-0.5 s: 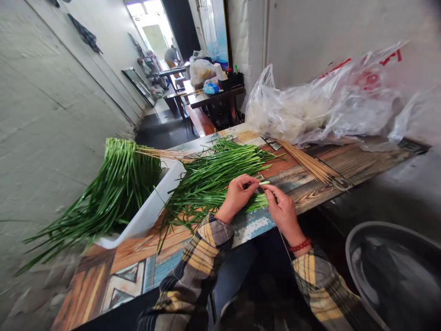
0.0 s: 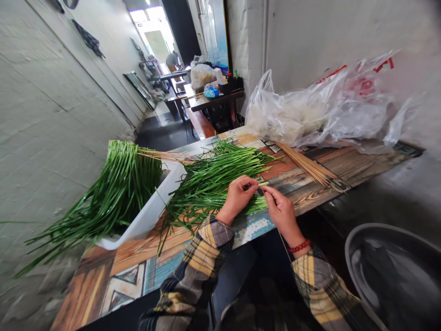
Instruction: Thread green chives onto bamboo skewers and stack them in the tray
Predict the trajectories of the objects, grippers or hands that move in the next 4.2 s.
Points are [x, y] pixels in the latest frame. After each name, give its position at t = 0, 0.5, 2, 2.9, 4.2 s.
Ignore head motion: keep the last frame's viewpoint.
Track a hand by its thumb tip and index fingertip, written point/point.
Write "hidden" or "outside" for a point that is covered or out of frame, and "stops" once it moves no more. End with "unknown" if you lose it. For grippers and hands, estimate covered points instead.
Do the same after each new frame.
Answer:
left hand: [258, 186]/[260, 187] [258, 185]/[259, 188] [257, 188]/[260, 191] [247, 179]/[252, 179] [253, 184]/[259, 183]
right hand: [267, 194]/[259, 188] [267, 194]/[259, 189] [267, 194]/[266, 181] [267, 192]/[265, 189] [267, 191]/[263, 189]

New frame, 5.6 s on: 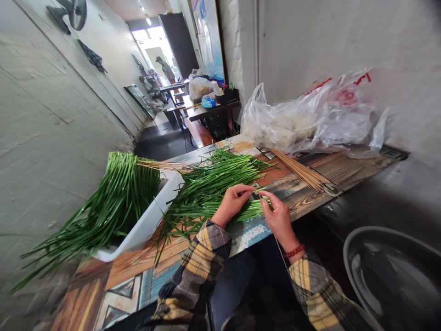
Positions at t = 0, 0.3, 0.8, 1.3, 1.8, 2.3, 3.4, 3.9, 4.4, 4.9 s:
green chive stalk: hidden hidden hidden hidden hidden [241, 184] [247, 193] stops
left hand: [252, 192]/[257, 192] [252, 192]/[257, 193] [251, 194]/[257, 195] [242, 185]/[248, 182] [242, 180]/[243, 177] [242, 186]/[249, 183] [253, 192]/[256, 195] stops

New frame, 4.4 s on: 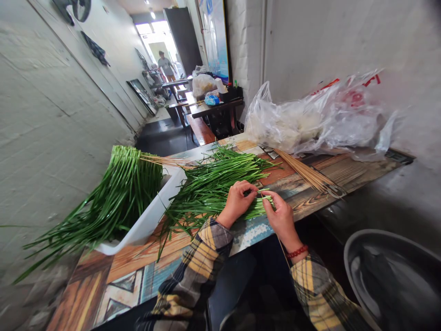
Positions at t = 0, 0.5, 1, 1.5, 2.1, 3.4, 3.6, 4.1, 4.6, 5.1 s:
left hand: [255, 192]/[258, 193] [255, 192]/[259, 192] [255, 192]/[259, 193] [255, 193]/[259, 194] [256, 192]/[259, 195] [250, 184]/[253, 184] [252, 189]/[256, 188] [254, 189]/[256, 194] [254, 190]/[258, 192] [254, 190]/[259, 191]

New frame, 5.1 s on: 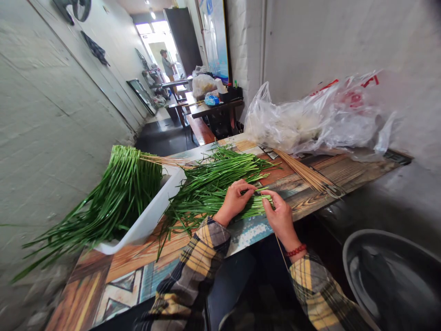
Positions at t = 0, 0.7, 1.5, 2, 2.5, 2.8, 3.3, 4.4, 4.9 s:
green chive stalk: hidden hidden hidden hidden hidden [244, 183] [250, 188] stops
left hand: [253, 190]/[258, 191] [254, 192]/[258, 193] [254, 189]/[257, 187] [257, 193]/[258, 197] [248, 184]/[248, 184] [247, 184]/[248, 186] [254, 188]/[258, 188] [255, 191]/[259, 191] [257, 191]/[260, 192]
right hand: [265, 199]/[261, 193] [265, 199]/[269, 185] [265, 198]/[268, 189] [267, 193]/[263, 196] stops

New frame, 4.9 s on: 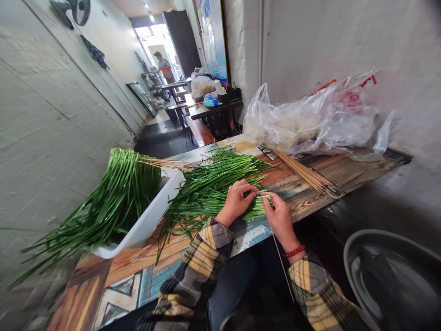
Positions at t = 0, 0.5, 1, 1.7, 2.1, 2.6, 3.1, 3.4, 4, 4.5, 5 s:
green chive stalk: hidden hidden hidden hidden hidden hidden [250, 179] [249, 180] [252, 192] stops
left hand: [256, 193]/[259, 193] [255, 192]/[257, 194] [255, 193]/[259, 195] [256, 194]/[259, 197] [251, 191]/[256, 193] [249, 181]/[254, 181] [253, 181]/[254, 183] [253, 182]/[255, 183] [255, 193]/[258, 194] [257, 193]/[260, 197] [256, 194]/[259, 198]

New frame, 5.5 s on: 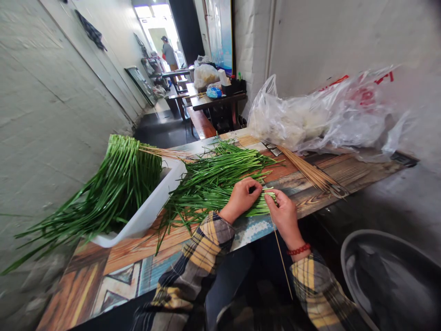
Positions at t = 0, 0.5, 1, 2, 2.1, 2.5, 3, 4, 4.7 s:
bamboo skewer with green chives: [261, 206] [261, 206] [261, 205] [256, 191] [254, 188] [251, 177] [251, 159] [247, 164] [269, 171]
left hand: [260, 188]/[262, 193] [261, 189]/[264, 194] [260, 190]/[265, 192] [250, 180]/[250, 185] [241, 178]/[242, 182] [239, 165]/[241, 155] [255, 148]/[258, 150] [252, 151]/[254, 162] [271, 191]/[266, 181]
right hand: [266, 195]/[264, 193] [266, 195]/[264, 193] [267, 195]/[268, 190] [268, 201]/[263, 204] [269, 200]/[263, 203] [271, 189]/[264, 192] [277, 154]/[270, 164] [266, 152]/[275, 169] [304, 159]/[295, 147]

